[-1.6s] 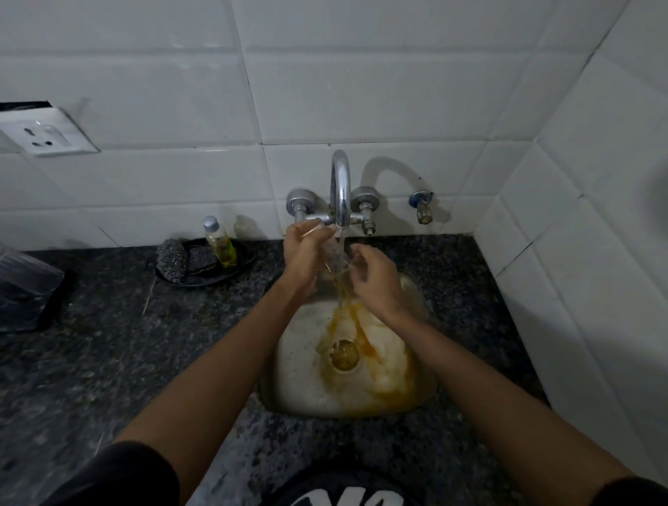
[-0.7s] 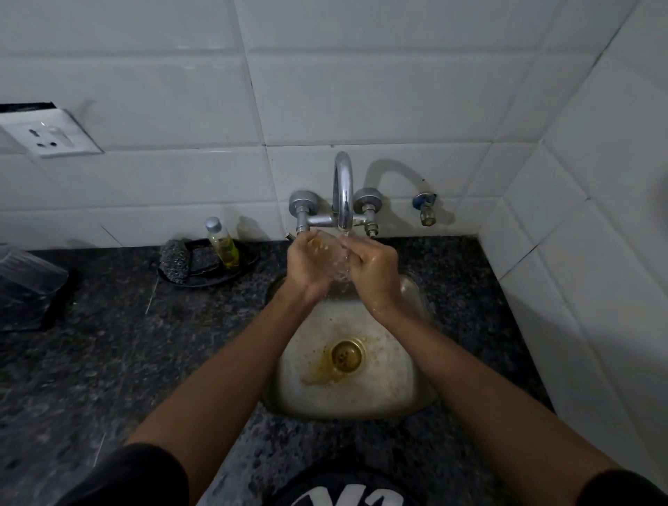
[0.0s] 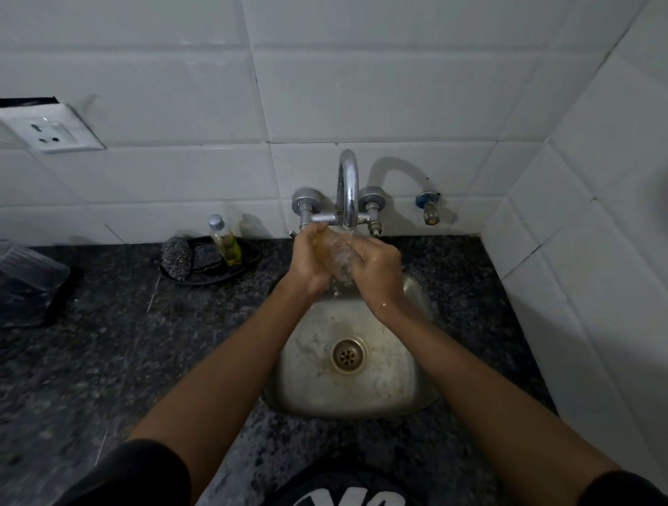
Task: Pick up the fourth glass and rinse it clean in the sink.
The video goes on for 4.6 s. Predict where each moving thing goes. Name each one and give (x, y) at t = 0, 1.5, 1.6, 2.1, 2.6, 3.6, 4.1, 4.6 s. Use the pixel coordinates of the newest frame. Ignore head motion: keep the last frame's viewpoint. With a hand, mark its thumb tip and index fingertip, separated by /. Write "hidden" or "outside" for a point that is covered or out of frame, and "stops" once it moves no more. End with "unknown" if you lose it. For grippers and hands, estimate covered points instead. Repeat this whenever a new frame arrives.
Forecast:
clear drinking glass: (338, 256) (339, 259) (339, 254) (339, 264) (342, 262) (354, 268) (360, 272) (361, 270)
left hand: (330, 223)/(346, 233) (337, 217)/(351, 231) (326, 220)/(352, 232) (340, 228)/(351, 246) (332, 236)/(339, 245) (341, 245)/(342, 240) (342, 281)/(355, 247) (347, 280)/(354, 248)
right hand: (354, 244)/(348, 235) (346, 248)/(340, 238) (354, 242)/(347, 243) (343, 258)/(336, 242) (349, 247)/(350, 255) (345, 266)/(349, 272) (349, 283)/(359, 274) (349, 288)/(363, 255)

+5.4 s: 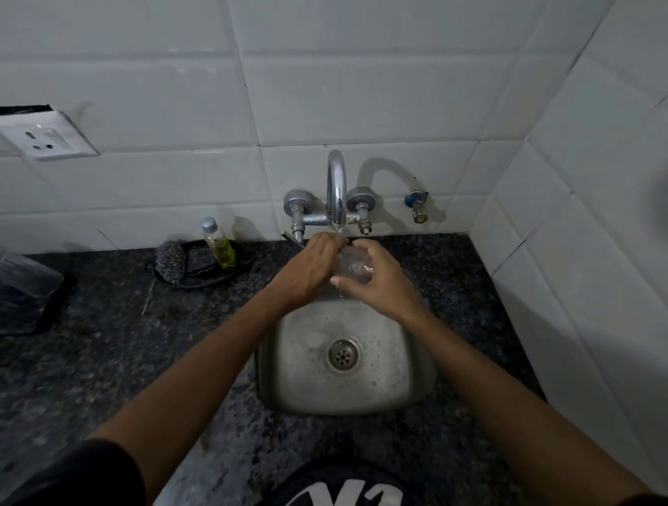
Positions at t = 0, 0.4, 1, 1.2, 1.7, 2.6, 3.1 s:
clear drinking glass: (353, 265) (355, 264) (351, 266) (349, 268) (352, 261) (338, 264) (341, 254)
left hand: (338, 274)/(341, 242) (340, 267)/(344, 242) (337, 266)/(341, 242) (337, 267)/(342, 242) (337, 263)/(342, 242) (325, 249)/(340, 246) (330, 252)/(349, 251)
right hand: (336, 280)/(353, 247) (333, 274)/(353, 252) (333, 282)/(352, 250) (335, 284)/(350, 252) (332, 268)/(348, 245) (338, 278)/(336, 244) (337, 277)/(336, 267)

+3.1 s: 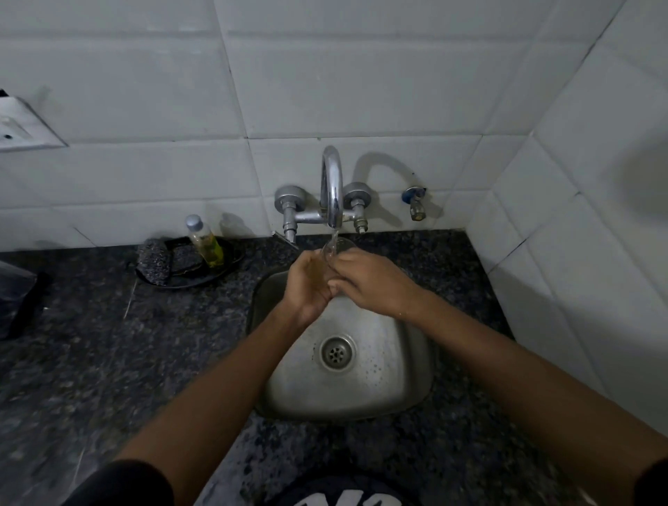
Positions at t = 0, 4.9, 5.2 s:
clear drinking glass: (336, 257) (324, 271) (331, 273)
left hand: (325, 254)/(345, 253) (318, 245)/(330, 252) (302, 250)/(300, 252)
right hand: (332, 282)/(331, 272) (310, 288)/(334, 254) (314, 288)/(337, 253)

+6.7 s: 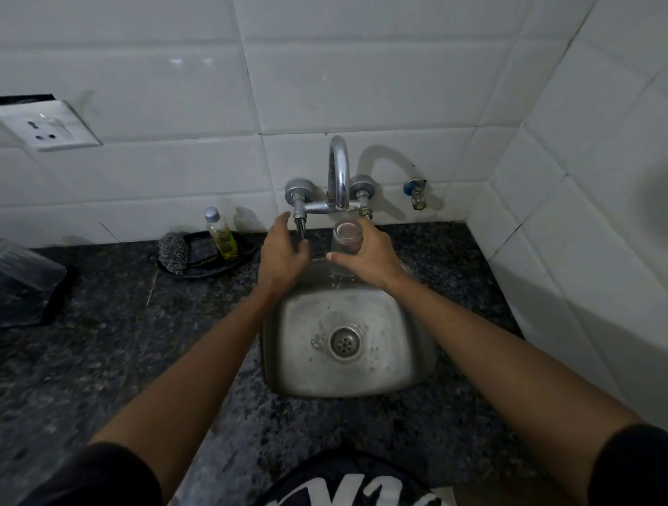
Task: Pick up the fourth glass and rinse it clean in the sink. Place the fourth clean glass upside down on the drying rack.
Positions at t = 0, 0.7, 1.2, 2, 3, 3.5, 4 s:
clear drinking glass: (345, 246) (352, 251) (352, 251) (348, 250) (126, 267) (7, 281) (4, 294)
left hand: (304, 241)/(287, 215) (311, 258)/(302, 238) (312, 261)/(300, 241) (307, 268)/(294, 244) (114, 333)/(86, 324) (32, 350)/outside (35, 351)/outside
right hand: (327, 258)/(343, 225) (332, 258)/(354, 231) (331, 258)/(352, 233) (328, 256)/(348, 232) (102, 283)/(123, 256) outside/(5, 268) outside/(0, 278)

